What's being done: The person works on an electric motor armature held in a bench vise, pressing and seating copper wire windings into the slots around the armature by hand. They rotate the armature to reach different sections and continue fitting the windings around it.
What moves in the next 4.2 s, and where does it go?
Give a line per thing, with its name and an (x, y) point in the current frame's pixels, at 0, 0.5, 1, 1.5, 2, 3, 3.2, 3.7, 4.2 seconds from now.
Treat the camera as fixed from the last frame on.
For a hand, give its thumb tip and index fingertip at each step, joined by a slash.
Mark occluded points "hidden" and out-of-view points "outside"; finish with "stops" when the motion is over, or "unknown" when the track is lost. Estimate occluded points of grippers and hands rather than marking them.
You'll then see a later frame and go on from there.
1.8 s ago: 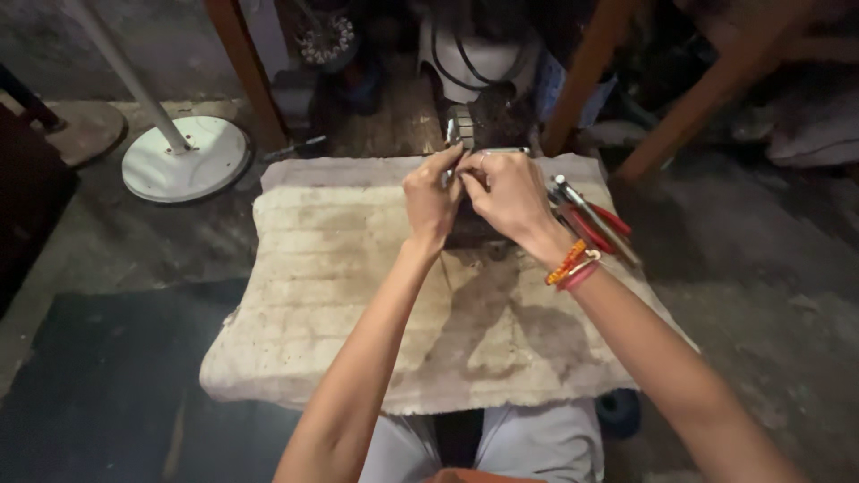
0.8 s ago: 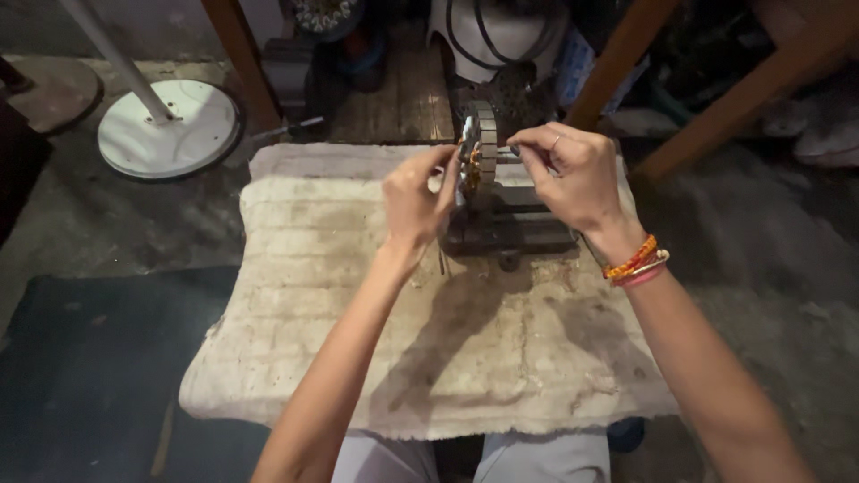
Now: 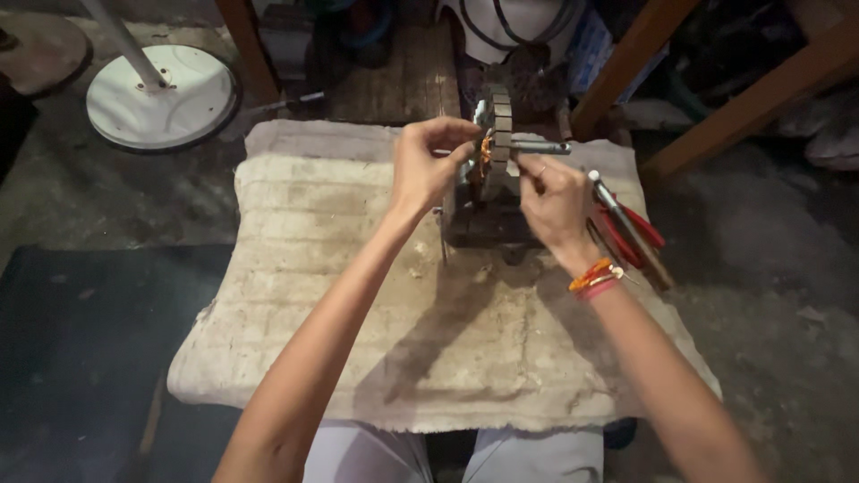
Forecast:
thin copper winding wire: (514, 161) (509, 178) (492, 146) (520, 147) (509, 168) (513, 147) (514, 166) (497, 172) (482, 152)
left hand: (473, 144)/(479, 126) (491, 186)/(478, 138) (470, 151)/(466, 136) (472, 148)/(473, 139) (480, 180)/(475, 140) (469, 144)/(468, 126) (455, 166)/(461, 139) (488, 174)/(473, 134) (467, 150)/(456, 130)
right hand: (528, 166)/(516, 154) (516, 178)/(509, 167) (509, 154)/(498, 139) (528, 150)/(521, 140) (515, 171)/(515, 160) (523, 156)/(511, 142) (525, 171)/(517, 156) (504, 176)/(502, 163) (497, 165)/(485, 151)

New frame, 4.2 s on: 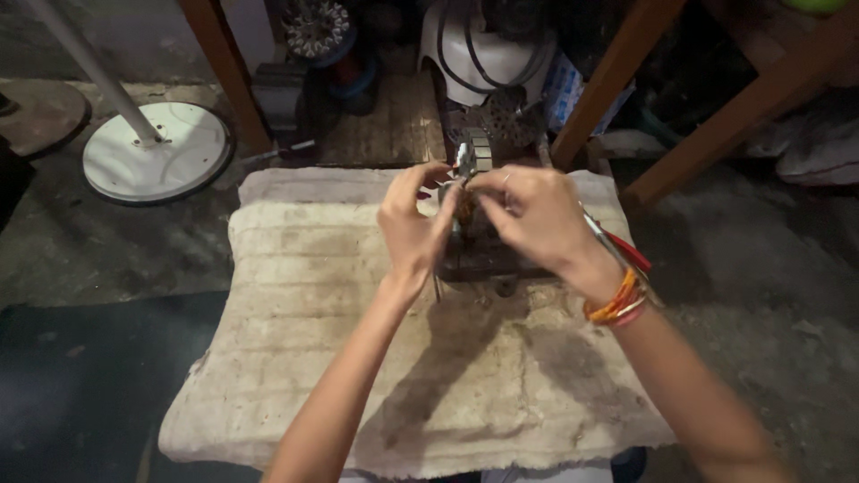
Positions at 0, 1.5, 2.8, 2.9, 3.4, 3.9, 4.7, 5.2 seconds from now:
slotted motor armature: (476, 164) (478, 175) stops
thin copper winding wire: (468, 188) (495, 218) (500, 186) (499, 197) (495, 209) (467, 211) (495, 181) (492, 210)
left hand: (454, 187)/(443, 169) (481, 210)/(460, 179) (448, 185)/(454, 168) (448, 195)/(450, 176) (484, 219)/(462, 187) (469, 217)/(464, 192) (452, 187)/(452, 172) (464, 218)/(460, 181)
right hand: (484, 199)/(472, 187) (508, 223)/(491, 204) (510, 190)/(496, 171) (506, 202)/(500, 190) (501, 209)/(497, 201) (478, 215)/(474, 201) (503, 187)/(495, 178) (500, 215)/(496, 203)

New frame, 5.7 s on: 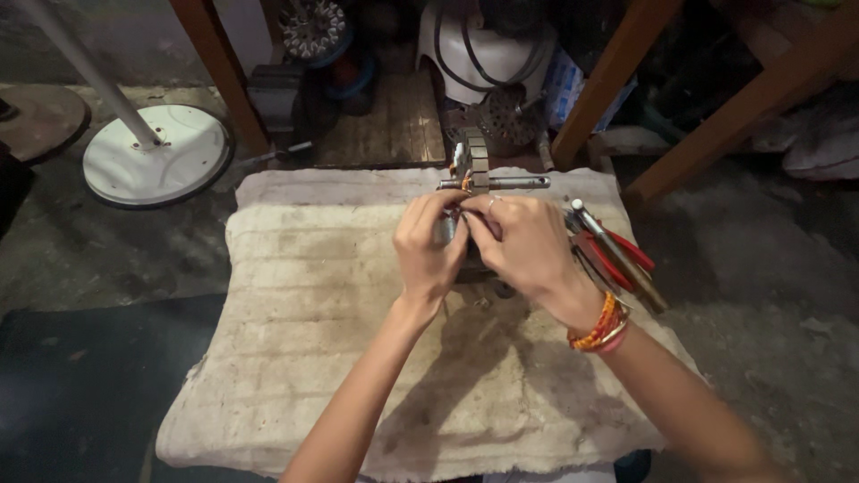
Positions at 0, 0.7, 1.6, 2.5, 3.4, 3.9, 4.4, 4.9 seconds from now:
thin copper winding wire: (460, 209) (499, 174) (463, 207) (476, 176) (495, 179) (498, 190) (496, 216) (468, 225)
left hand: (463, 217)/(459, 192) (452, 180)/(452, 168) (466, 219)/(460, 180) (458, 192)/(456, 185) (455, 185)/(452, 170) (450, 185)/(455, 175) (454, 220)/(457, 186) (472, 223)/(461, 175)
right hand: (472, 217)/(465, 203) (507, 178)/(497, 167) (468, 212)/(468, 205) (486, 178)/(475, 168) (503, 180)/(497, 167) (500, 191)/(493, 177) (505, 221)/(497, 206) (481, 229)/(470, 217)

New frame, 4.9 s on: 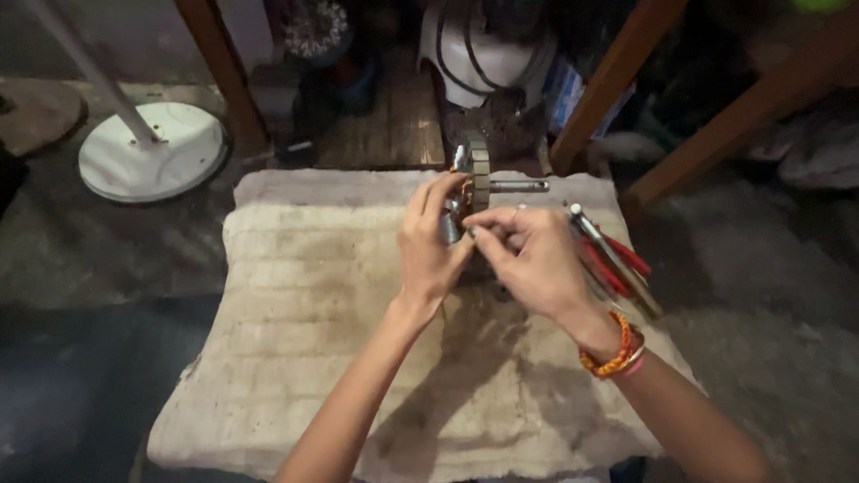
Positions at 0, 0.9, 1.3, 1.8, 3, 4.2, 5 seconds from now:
thin copper winding wire: (467, 228) (496, 172) (499, 173) (503, 217) (457, 208) (495, 182) (476, 208)
left hand: (471, 226)/(460, 178) (447, 190)/(443, 182) (449, 184)/(445, 174) (443, 205)/(445, 182) (464, 216)/(461, 198) (449, 183)/(455, 166) (472, 219)/(458, 182)
right hand: (480, 232)/(469, 220) (506, 176)/(496, 164) (511, 177)/(499, 167) (512, 223)/(502, 209) (463, 213)/(460, 204) (506, 188)/(496, 175) (482, 212)/(483, 204)

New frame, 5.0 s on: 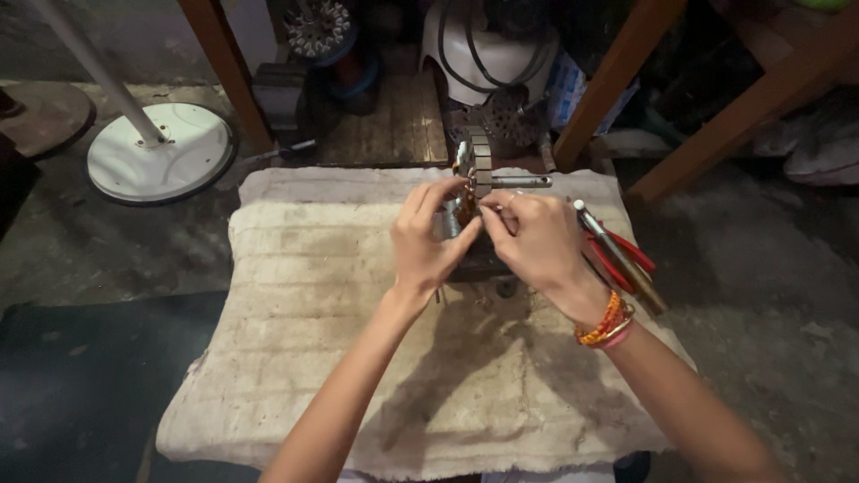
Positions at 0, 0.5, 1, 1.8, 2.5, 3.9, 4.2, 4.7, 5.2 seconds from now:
thin copper winding wire: (479, 205) (474, 175) (496, 172) (491, 196) (473, 170) (495, 205) (495, 203) (469, 200) (482, 163)
left hand: (475, 216)/(461, 180) (451, 187)/(449, 176) (449, 181)/(452, 167) (464, 215)/(458, 177) (454, 181)/(449, 169) (456, 192)/(463, 167) (477, 220)/(467, 176) (469, 208)/(462, 176) (454, 178)/(452, 166)
right hand: (485, 209)/(486, 201) (481, 179)/(474, 169) (502, 176)/(498, 166) (495, 197)/(495, 190) (486, 173)/(476, 162) (501, 209)/(500, 197) (498, 207)/(498, 199) (472, 202)/(472, 196) (492, 162)/(489, 155)

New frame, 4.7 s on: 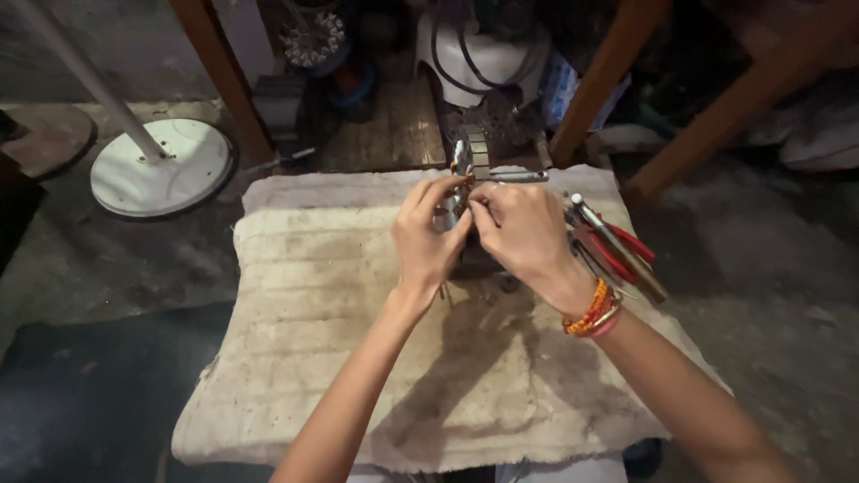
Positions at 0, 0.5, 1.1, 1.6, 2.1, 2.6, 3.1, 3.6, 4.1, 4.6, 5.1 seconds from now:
thin copper winding wire: (470, 200) (481, 163) (497, 196) (490, 200) (448, 195) (496, 162) (493, 197) (484, 195) (451, 185) (494, 162) (495, 195)
left hand: (470, 208)/(462, 177) (454, 180)/(451, 168) (454, 191)/(458, 177) (455, 209)/(458, 180) (452, 194)/(457, 180) (459, 179)/(456, 167) (450, 201)/(453, 174) (473, 215)/(461, 178) (452, 190)/(449, 169) (456, 171)/(454, 160) (444, 196)/(449, 170)
right hand: (473, 202)/(472, 196) (491, 162)/(487, 155) (507, 201)/(503, 192) (492, 204)/(494, 200) (457, 199)/(449, 188) (505, 164)/(500, 156) (504, 203)/(498, 189) (488, 197)/(488, 192) (461, 185)/(452, 175) (501, 165)/(494, 156) (501, 199)/(498, 188)

